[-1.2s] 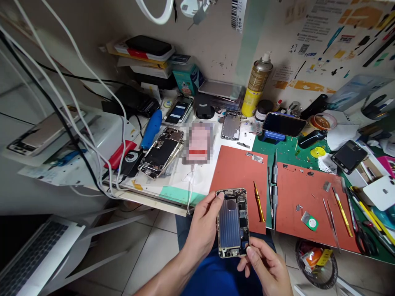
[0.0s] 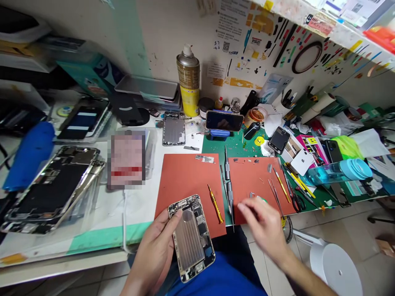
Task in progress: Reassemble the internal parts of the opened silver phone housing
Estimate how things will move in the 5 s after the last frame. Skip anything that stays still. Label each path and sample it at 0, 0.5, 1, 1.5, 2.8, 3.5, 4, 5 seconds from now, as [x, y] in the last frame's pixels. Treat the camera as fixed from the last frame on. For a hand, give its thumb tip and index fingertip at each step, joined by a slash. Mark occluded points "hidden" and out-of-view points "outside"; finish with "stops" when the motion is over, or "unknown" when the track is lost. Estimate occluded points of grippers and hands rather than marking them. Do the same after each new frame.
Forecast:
opened silver phone housing: [191, 238] [197, 243] [199, 246] [201, 250] [202, 258] [202, 260] [204, 257] [192, 227]
small dark phone part: [235, 160] [235, 160] [235, 160] [205, 207] [191, 219] [190, 221] [190, 222] hidden
left hand: [188, 210]/[187, 205] [195, 214]/[194, 210] [195, 213]/[200, 210] [195, 218]/[203, 212] [193, 221]/[204, 220] [192, 220]/[203, 219] [190, 223]/[199, 220] [176, 199]/[185, 199]
right hand: [241, 206]/[236, 208] [240, 157]/[239, 159] [239, 158]/[237, 163] [213, 199]/[209, 203] [206, 214]/[198, 219] [198, 213]/[193, 215] [200, 212]/[194, 218] [210, 254]/[214, 257]

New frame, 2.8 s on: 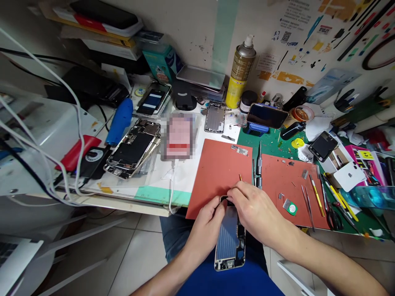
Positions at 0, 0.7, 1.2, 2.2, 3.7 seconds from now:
opened silver phone housing: [230, 234] [231, 235] [230, 234] [222, 206] [224, 201]
left hand: [227, 200]/[234, 202] [227, 199]/[234, 202] [223, 202]/[229, 202] [214, 178]/[219, 180] [221, 194]/[221, 181]
right hand: [237, 198]/[230, 200] [232, 194]/[227, 195] [234, 194]/[228, 198] [236, 234]/[237, 238] unknown

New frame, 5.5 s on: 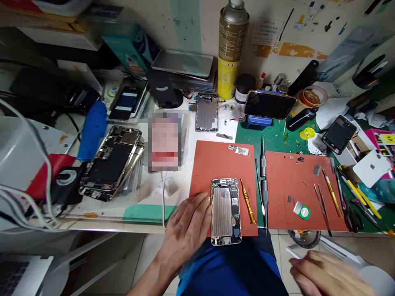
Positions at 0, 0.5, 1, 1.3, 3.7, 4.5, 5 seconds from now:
silver screwdriver with red cap: [341, 195] [341, 195] [341, 195] [341, 195] outside [305, 175] [242, 204]

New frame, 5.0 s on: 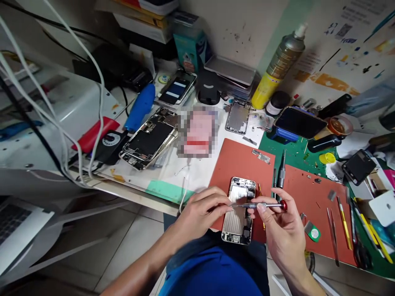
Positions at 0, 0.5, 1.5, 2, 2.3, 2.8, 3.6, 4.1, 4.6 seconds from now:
silver screwdriver with red cap: [260, 205] [261, 206] [266, 211] [287, 200] [274, 191] [258, 187] [244, 183] [245, 180] [247, 180]
left hand: [230, 206]/[233, 206] [229, 205]/[230, 208] [231, 206]/[232, 206] [243, 215]/[244, 196] [245, 215]/[243, 195] [246, 215]/[240, 202] [248, 216]/[243, 198] [245, 214]/[241, 197] [249, 215]/[242, 195]
right hand: [262, 207]/[271, 191] [262, 208]/[272, 195] [260, 216]/[272, 198] [276, 205]/[297, 187] [264, 194]/[270, 174] [252, 187]/[248, 171] [238, 184]/[230, 177] [239, 178]/[233, 177] [235, 179]/[233, 179]

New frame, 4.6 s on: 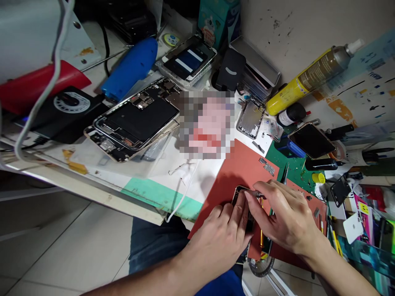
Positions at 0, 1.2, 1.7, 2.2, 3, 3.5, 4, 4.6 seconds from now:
silver screwdriver with red cap: [260, 195] [332, 235] [330, 214] [322, 203] [293, 228] [291, 230] [290, 229] [283, 225]
left hand: [250, 232]/[244, 207] [245, 226]/[246, 198] [251, 225]/[260, 199] [238, 219]/[255, 217] [252, 215]/[258, 216] [249, 214]/[258, 217] [250, 216]/[259, 218] [250, 218]/[258, 223]
right hand: [251, 193]/[251, 195] [321, 230]/[346, 230] [332, 215]/[341, 214] [326, 202]/[328, 201] [291, 230]/[304, 224] [285, 232]/[300, 224] [289, 231]/[303, 223] [287, 225]/[291, 218]

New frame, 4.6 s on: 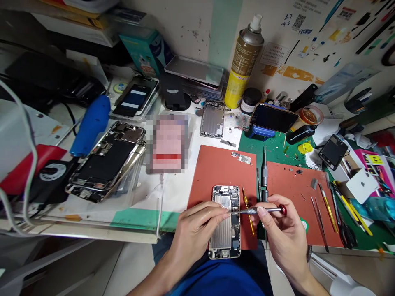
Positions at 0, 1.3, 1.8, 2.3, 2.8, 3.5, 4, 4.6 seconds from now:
silver screwdriver with red cap: [259, 210] [266, 210] [264, 221] [264, 220] [263, 220] [264, 217] [263, 215] [256, 210]
right hand: [261, 210]/[267, 201] [269, 213]/[277, 201] [266, 227]/[277, 217] [266, 227]/[277, 218] [266, 225]/[276, 215] [266, 222]/[275, 212] [265, 221]/[273, 210] [260, 210]/[264, 200]

